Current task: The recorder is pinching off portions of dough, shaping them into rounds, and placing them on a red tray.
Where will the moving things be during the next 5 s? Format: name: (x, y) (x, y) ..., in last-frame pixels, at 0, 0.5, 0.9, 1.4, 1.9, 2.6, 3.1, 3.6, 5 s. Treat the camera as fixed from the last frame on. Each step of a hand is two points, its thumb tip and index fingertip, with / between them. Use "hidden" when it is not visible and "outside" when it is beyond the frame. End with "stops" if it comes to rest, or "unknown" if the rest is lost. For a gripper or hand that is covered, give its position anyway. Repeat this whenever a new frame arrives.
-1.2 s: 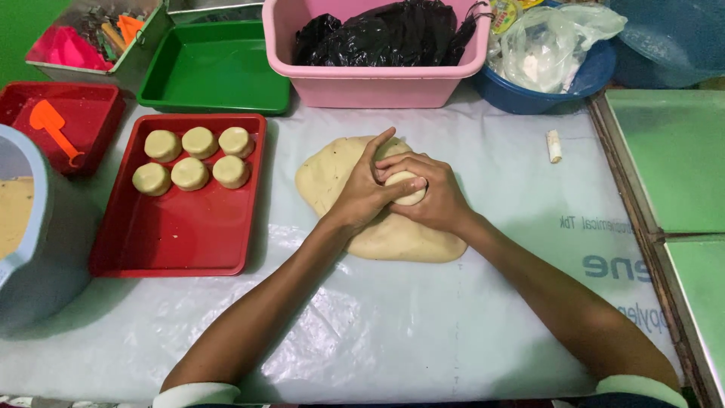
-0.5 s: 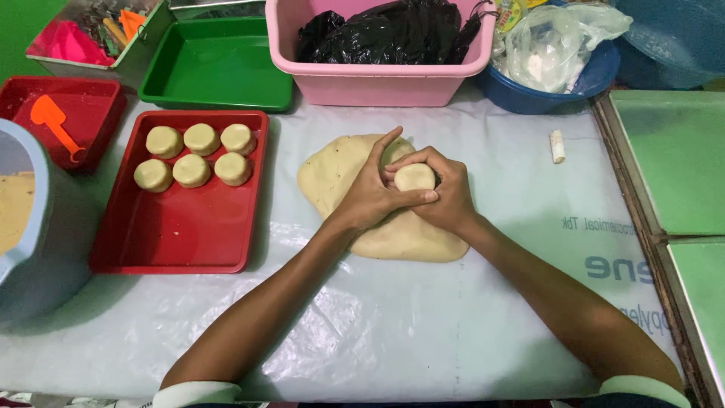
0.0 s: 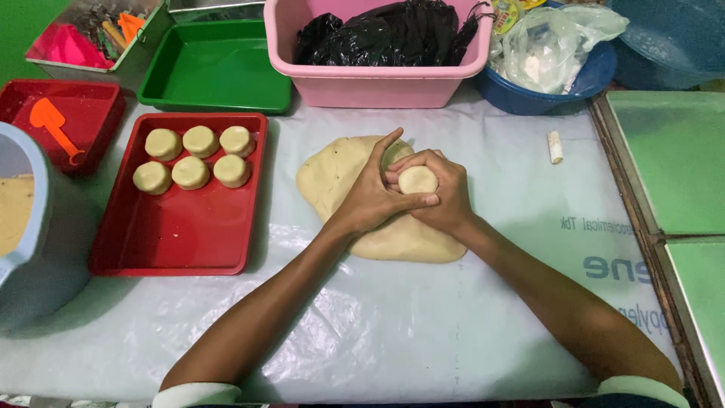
left hand: (431, 202)/(400, 127) (422, 193)/(398, 129) (416, 181)/(397, 131) (417, 196)/(394, 127) (413, 178)/(396, 132) (423, 204)/(396, 127) (420, 199)/(388, 126) (420, 192)/(395, 128) (423, 202)/(398, 127)
right hand: (391, 184)/(400, 175) (387, 185)/(395, 162) (390, 192)/(389, 157) (390, 197)/(383, 155) (383, 198)/(386, 169) (389, 190)/(386, 167) (387, 191)/(394, 174) stops

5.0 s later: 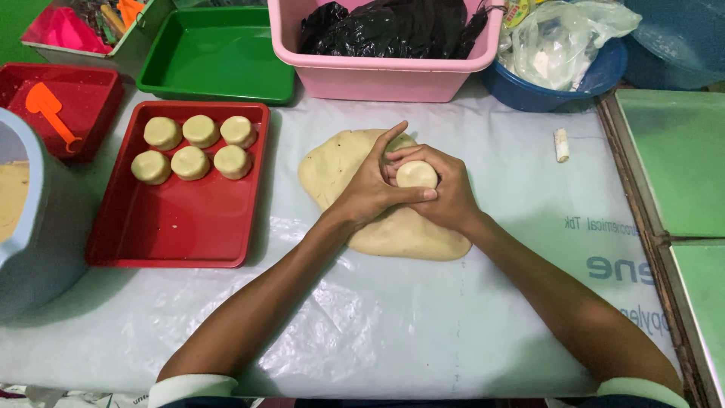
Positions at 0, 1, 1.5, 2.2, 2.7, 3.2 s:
small round of pale dough: (417, 176) (419, 174) (407, 165) (411, 174) (415, 179) (410, 177)
left hand: (428, 198)/(403, 121) (431, 195)/(407, 122) (419, 177)/(385, 120) (412, 164)/(390, 122) (427, 192)/(405, 124) (418, 170)/(397, 121)
right hand: (389, 186)/(397, 170) (388, 183)/(400, 168) (395, 181)/(400, 148) (391, 191)/(394, 152) (389, 186)/(395, 168) (390, 192)/(391, 164)

